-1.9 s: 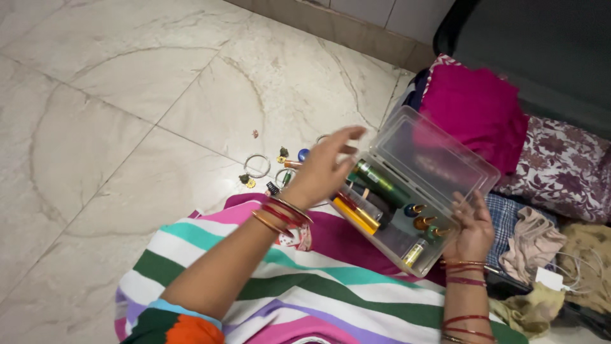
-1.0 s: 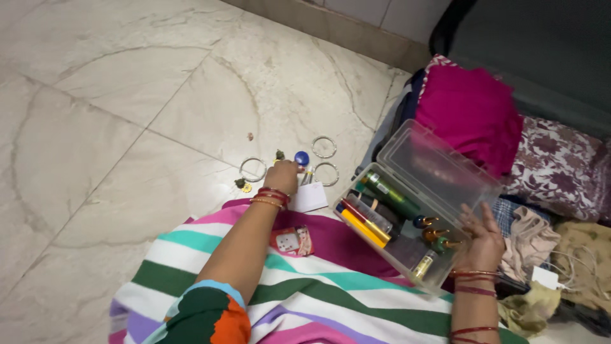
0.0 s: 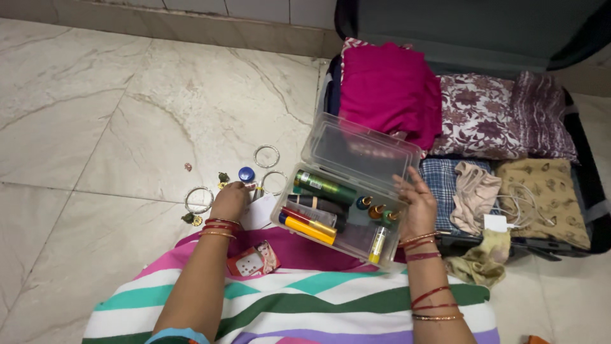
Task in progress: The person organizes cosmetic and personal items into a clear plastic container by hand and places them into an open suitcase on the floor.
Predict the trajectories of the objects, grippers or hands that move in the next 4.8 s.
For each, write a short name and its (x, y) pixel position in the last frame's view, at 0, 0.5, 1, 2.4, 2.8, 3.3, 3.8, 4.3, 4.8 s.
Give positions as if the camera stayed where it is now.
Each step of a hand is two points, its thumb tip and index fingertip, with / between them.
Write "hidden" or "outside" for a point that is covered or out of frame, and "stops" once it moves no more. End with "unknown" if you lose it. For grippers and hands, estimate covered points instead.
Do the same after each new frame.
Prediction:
pink and orange lip balm tube: (250, 187) (247, 183) (243, 179) hidden (358, 238) stops
white paper card: (260, 212) (260, 212) (260, 212) (260, 212) (260, 212) (260, 212) (267, 208) (271, 230) (288, 261)
left hand: (244, 205)/(247, 197) (245, 197)/(244, 191) (249, 186)/(238, 186) (374, 239)/(372, 227) (315, 199)/(318, 190) (254, 215)/(250, 206) (255, 205)/(259, 199) (257, 225)/(261, 217) (264, 212)/(265, 208)

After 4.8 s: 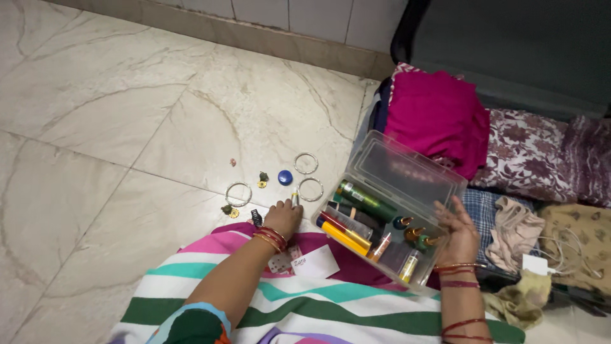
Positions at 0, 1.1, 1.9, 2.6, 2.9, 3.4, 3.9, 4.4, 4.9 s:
clear plastic container with hinged lid: (389, 208) (383, 211) (377, 210) (376, 209) (376, 208) (376, 209) (377, 208) (376, 209) (382, 211)
yellow tube with white nozzle: (295, 199) (339, 225) (400, 242) (403, 251) hidden hidden hidden hidden (387, 257)
left hand: (295, 216)/(296, 212) (335, 217)/(336, 212) (396, 256)/(393, 249) (393, 256)/(390, 253) (395, 253)/(392, 255) (403, 254)/(400, 256) (396, 250)/(394, 251) (396, 249)/(395, 246) (311, 194)/(316, 186)

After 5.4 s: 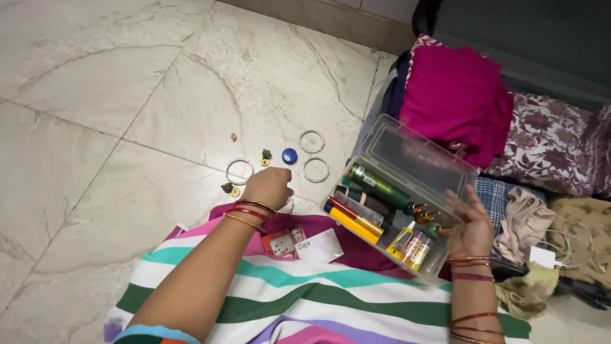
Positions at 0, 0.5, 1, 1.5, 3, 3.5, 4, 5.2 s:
small green bottle: hidden hidden hidden (291, 164) hidden hidden (393, 242) (393, 242)
small black bottle: (271, 200) (271, 200) (271, 200) (271, 200) (271, 200) (271, 200) hidden (269, 167)
left hand: (290, 193)/(286, 182) (286, 197)/(286, 195) (287, 195)/(283, 194) (295, 176)/(294, 163) (403, 239)/(407, 236) (392, 212)/(402, 202) (277, 184)/(274, 178) (274, 172)/(273, 158)

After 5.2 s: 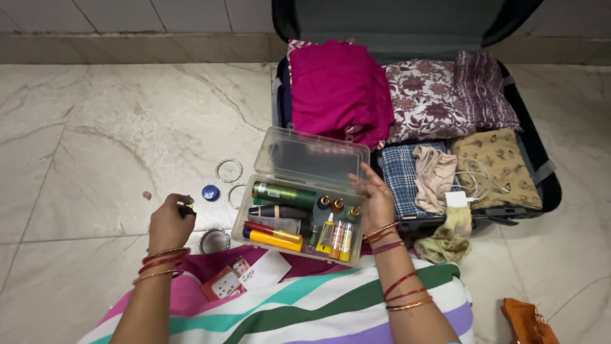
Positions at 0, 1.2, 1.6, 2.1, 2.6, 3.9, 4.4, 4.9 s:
small black bottle: (185, 209) (268, 189) (304, 217) (310, 226) (323, 247) (318, 251) stops
left hand: (188, 213)/(183, 199) (276, 201)/(271, 180) (302, 227)/(299, 205) (310, 231)/(311, 210) (317, 240)/(321, 225) (211, 235)/(208, 229) (217, 231)/(212, 226) (227, 228)/(226, 219)

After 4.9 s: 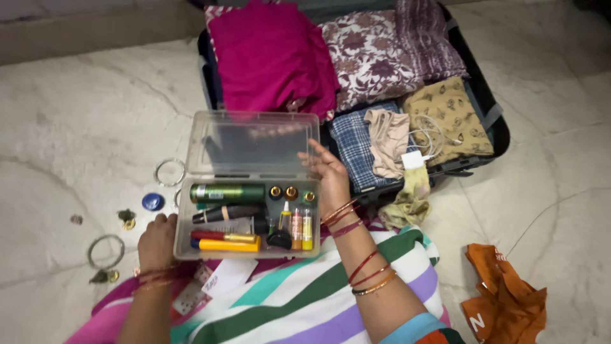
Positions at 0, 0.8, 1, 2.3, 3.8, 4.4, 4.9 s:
silver bangle: hidden hidden hidden (160, 197) (188, 177) (224, 202) (273, 223)
silver bangle: (181, 198) hidden hidden hidden (197, 178) (237, 202) (283, 225)
left hand: (177, 236)/(174, 228) (196, 215)/(192, 201) (189, 219)/(184, 207) (164, 204)/(155, 202) (194, 204)/(196, 195) (242, 232)/(246, 219) (285, 255)/(278, 247)

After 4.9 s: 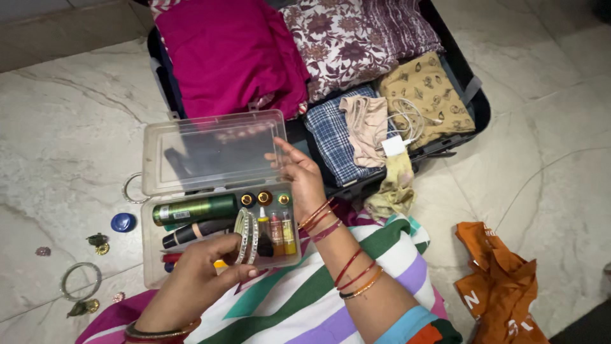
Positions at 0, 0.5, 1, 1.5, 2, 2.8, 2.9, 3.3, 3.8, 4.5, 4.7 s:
clear plastic container with hinged lid: (220, 196) (217, 194) (218, 195) (217, 193) (215, 193) (219, 193) (220, 193) (228, 190) (242, 185) (247, 185) (248, 186)
silver bangle: (242, 236) (253, 226) (258, 224) (270, 228) stops
silver bangle: (252, 238) (259, 227) (262, 225) (272, 230) stops
left hand: (255, 272)/(248, 263) (265, 254)/(257, 240) (268, 250)/(263, 236) (274, 249)/(275, 241) (253, 243)/(254, 239) (177, 245)/(179, 228) (109, 252)/(106, 235) (59, 300)/(60, 296) (95, 287)/(97, 283) (78, 259)/(80, 256) (17, 276)/(34, 275)
right hand: (284, 171)/(274, 140) (282, 169)/(272, 139) (282, 170)/(272, 139) (282, 170)/(272, 139) (282, 170)/(272, 137) (281, 171)/(271, 140) (282, 171)/(272, 140) (285, 165)/(277, 137) (292, 164)/(286, 136) stops

